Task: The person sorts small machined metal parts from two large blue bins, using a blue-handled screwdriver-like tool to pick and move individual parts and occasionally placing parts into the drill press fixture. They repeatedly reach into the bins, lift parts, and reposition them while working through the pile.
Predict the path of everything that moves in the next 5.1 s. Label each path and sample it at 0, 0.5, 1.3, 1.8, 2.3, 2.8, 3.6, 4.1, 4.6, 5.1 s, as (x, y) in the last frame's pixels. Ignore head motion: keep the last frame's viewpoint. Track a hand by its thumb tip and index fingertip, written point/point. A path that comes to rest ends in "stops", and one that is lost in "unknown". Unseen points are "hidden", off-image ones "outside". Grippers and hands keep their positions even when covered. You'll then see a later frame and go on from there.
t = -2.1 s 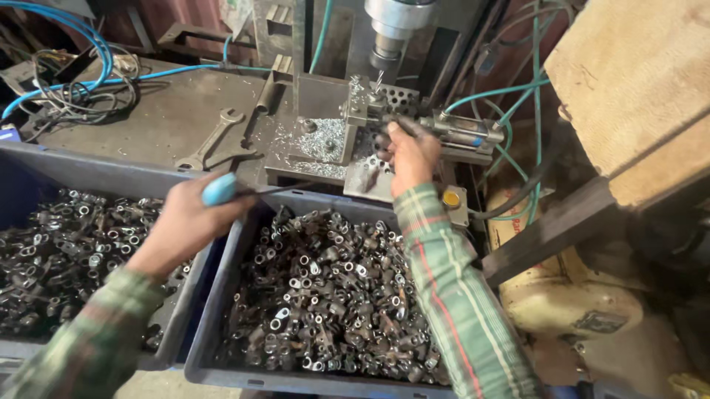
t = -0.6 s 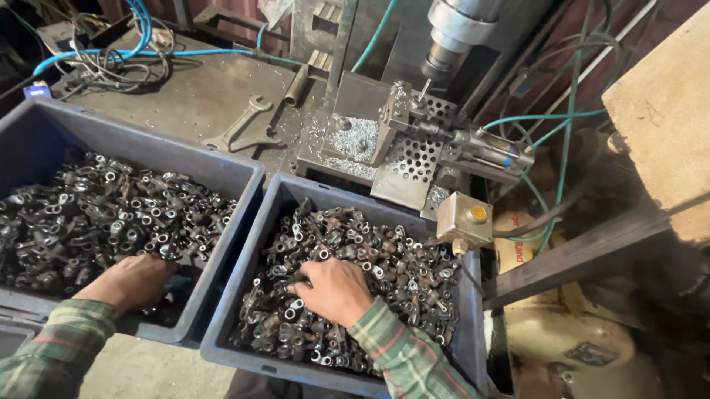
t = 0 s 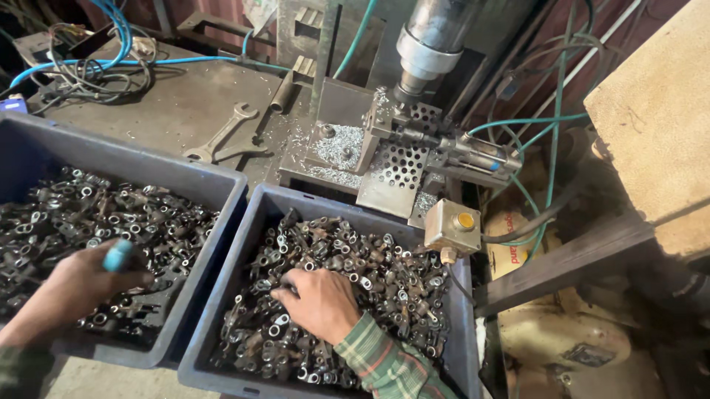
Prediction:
blue T-handled hex tool: (120, 256) (292, 203) (307, 210) (305, 212) (304, 211) (301, 207) (413, 125) (392, 125) (203, 162) (182, 197)
small dark metal rocker arm: hidden (334, 219) (325, 229) (321, 231) (320, 232) (325, 237) (349, 221) (384, 205) (409, 149) (448, 126)
left hand: (154, 278)/(139, 271) (325, 211)/(315, 198) (312, 223)/(315, 192) (308, 228)/(314, 196) (308, 226)/(314, 196) (314, 210)/(312, 190) (393, 139)/(389, 128) (393, 140)/(384, 124) (215, 167)/(200, 158) (188, 204)/(176, 200)
right hand: (275, 292)/(286, 289) (335, 234)/(332, 204) (319, 249)/(325, 229) (316, 252)/(321, 233) (315, 250)/(321, 233) (319, 250)/(325, 233) (339, 233)/(345, 215) (385, 210)/(390, 197) (412, 150)/(412, 139) (451, 142)/(455, 124)

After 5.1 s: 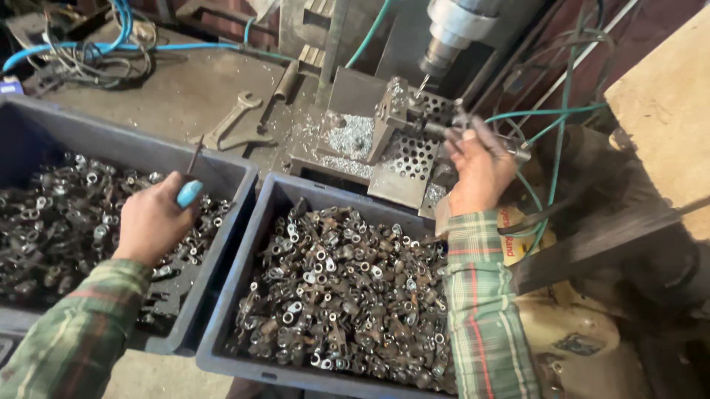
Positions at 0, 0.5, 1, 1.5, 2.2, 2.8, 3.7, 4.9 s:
blue T-handled hex tool: (190, 185) (190, 185) (191, 183) (192, 183) (188, 177) (386, 157) (195, 137) (186, 204)
small dark metal rocker arm: (458, 119) (440, 136) (430, 133) (436, 125) (448, 109) (467, 149) (440, 142) (413, 122)
left hand: (197, 193)/(184, 188) (197, 193)/(182, 191) (198, 192)/(184, 189) (199, 194)/(183, 190) (196, 184)/(186, 173) (385, 170)/(383, 150) (225, 141)/(219, 130) (187, 221)/(191, 208)
right hand: (461, 134)/(464, 117) (439, 142)/(438, 130) (437, 140)/(441, 129) (441, 124)/(446, 115) (456, 104)/(454, 101) (482, 164)/(479, 150) (453, 146)/(450, 138) (459, 210)/(477, 206)

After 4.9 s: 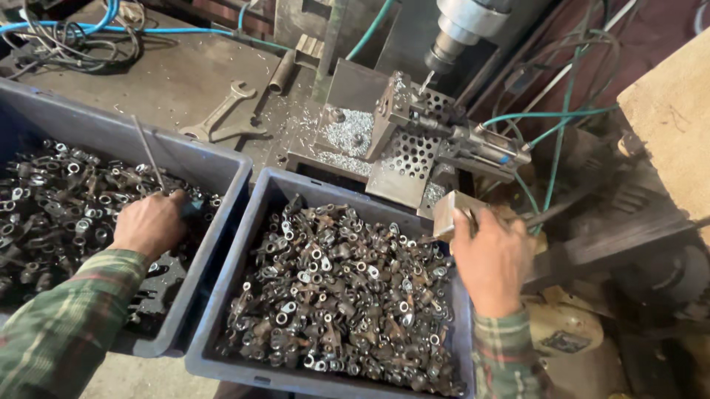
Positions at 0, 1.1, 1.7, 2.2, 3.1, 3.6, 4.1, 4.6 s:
blue T-handled hex tool: (173, 196) (261, 182) (331, 211) (310, 201) (307, 202) (304, 204) (327, 179) (414, 104)
small dark metal rocker arm: hidden hidden (355, 217) (348, 218) (345, 217) (338, 219) (335, 230) (339, 233)
left hand: (174, 214)/(179, 201) (278, 194)/(267, 171) (333, 238)/(344, 173) (327, 212)/(324, 176) (326, 208)/(325, 183) (321, 211)/(319, 189) (348, 187)/(338, 171) (417, 117)/(400, 108)
right hand: (457, 210)/(475, 206) (338, 240)/(344, 207) (357, 229)/(353, 213) (354, 229)/(348, 228) (343, 241)/(342, 216) (339, 244)/(339, 215) (330, 242)/(326, 217) (335, 245)/(334, 221)

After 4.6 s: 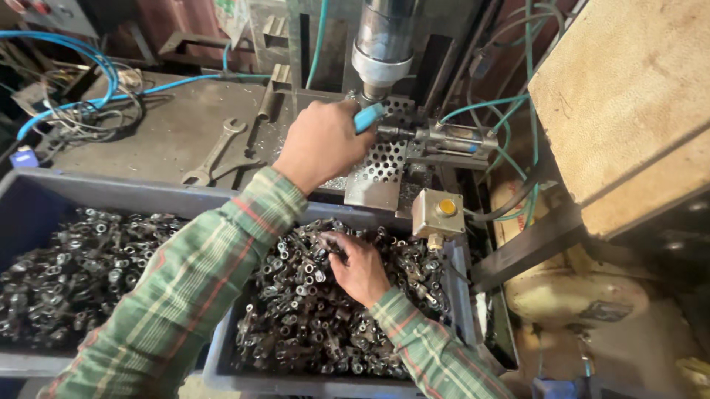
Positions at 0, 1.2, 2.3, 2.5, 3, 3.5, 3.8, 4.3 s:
blue T-handled hex tool: (368, 117) (258, 198) (208, 306) (209, 306) (213, 305) (218, 297) (173, 258) (96, 227)
small dark metal rocker arm: (331, 244) (380, 190) (381, 137) (381, 125) (381, 125) (381, 125) hidden hidden
left hand: (371, 129)/(358, 122) (284, 201)/(281, 187) (195, 313)/(209, 300) (193, 312)/(206, 302) (199, 313)/(205, 303) (207, 311)/(211, 304) (198, 260)/(186, 266) (104, 231)/(85, 222)
right hand: (332, 254)/(327, 233) (391, 198)/(391, 184) (391, 131)/(389, 130) (419, 170)/(427, 166) (414, 212)/(446, 178) (400, 237)/(431, 199) (385, 254)/(398, 229) (386, 257)/(390, 239)

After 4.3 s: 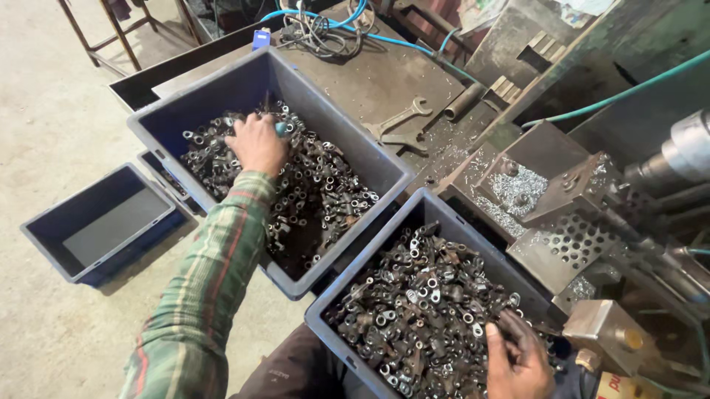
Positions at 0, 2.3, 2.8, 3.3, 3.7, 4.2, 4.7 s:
blue T-handled hex tool: (278, 127) hidden (463, 351) (460, 355) (443, 361) (432, 362) (439, 357)
left hand: (281, 134)/(274, 119) (275, 130)/(221, 105) (272, 150)/(232, 152) (275, 155)/(234, 160) (263, 173)/(233, 174) (270, 181)/(236, 177) (318, 217)/(311, 209)

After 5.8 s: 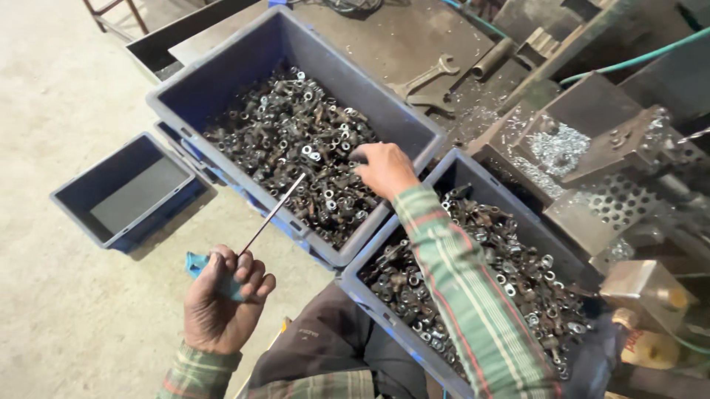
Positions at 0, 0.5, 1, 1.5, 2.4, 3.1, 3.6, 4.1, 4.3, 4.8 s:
blue T-handled hex tool: (235, 259) (221, 271) (265, 236) (626, 165) (523, 166) (320, 186) (322, 190) (316, 198) (311, 195) (313, 171)
small dark metal rocker arm: hidden hidden (347, 138) (563, 316) (571, 297) (630, 177) (625, 170) (655, 170) stops
left hand: (213, 258)/(227, 267) (202, 278)/(214, 278) (269, 240)/(280, 212) (637, 182)/(614, 162) (534, 183)/(530, 167) (314, 191)/(324, 173) (318, 192)/(328, 178) (317, 201)/(316, 189) (310, 202)/(313, 186) (317, 188)/(315, 181)
right hand: (355, 168)/(353, 153) (321, 152)/(322, 150) (336, 150)/(347, 139) (562, 317)/(546, 283) (554, 309)/(555, 285) (632, 170)/(633, 168) (626, 170)/(624, 170) (655, 300)/(665, 301) (626, 294)/(649, 305) (512, 255)/(528, 243)

